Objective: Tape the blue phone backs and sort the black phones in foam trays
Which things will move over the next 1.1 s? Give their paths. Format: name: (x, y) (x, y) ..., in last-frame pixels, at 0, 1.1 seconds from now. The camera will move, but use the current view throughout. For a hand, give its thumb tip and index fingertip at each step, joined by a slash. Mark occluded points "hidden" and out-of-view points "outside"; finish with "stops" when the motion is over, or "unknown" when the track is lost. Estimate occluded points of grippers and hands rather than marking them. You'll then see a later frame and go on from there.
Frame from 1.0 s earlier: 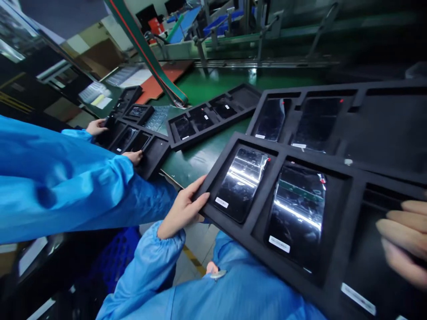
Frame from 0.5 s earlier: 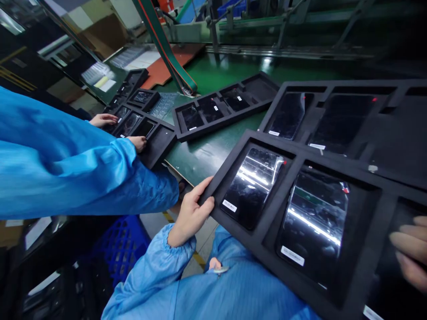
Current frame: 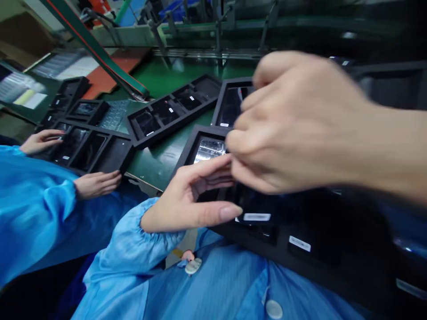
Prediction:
left hand: (236, 210)/(238, 168) (212, 168)/(215, 166)
right hand: (219, 157)/(270, 149) (298, 169)/(287, 164)

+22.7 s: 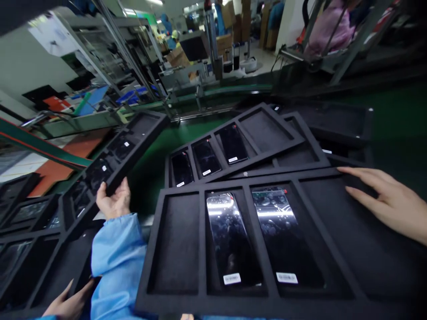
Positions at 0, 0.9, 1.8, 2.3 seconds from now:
black foam tray with three phones: (115, 162) hidden (250, 185) (245, 179)
left hand: (104, 182)/(106, 179) (214, 287)/(229, 269) (159, 198)/(150, 188) (158, 192)/(141, 179)

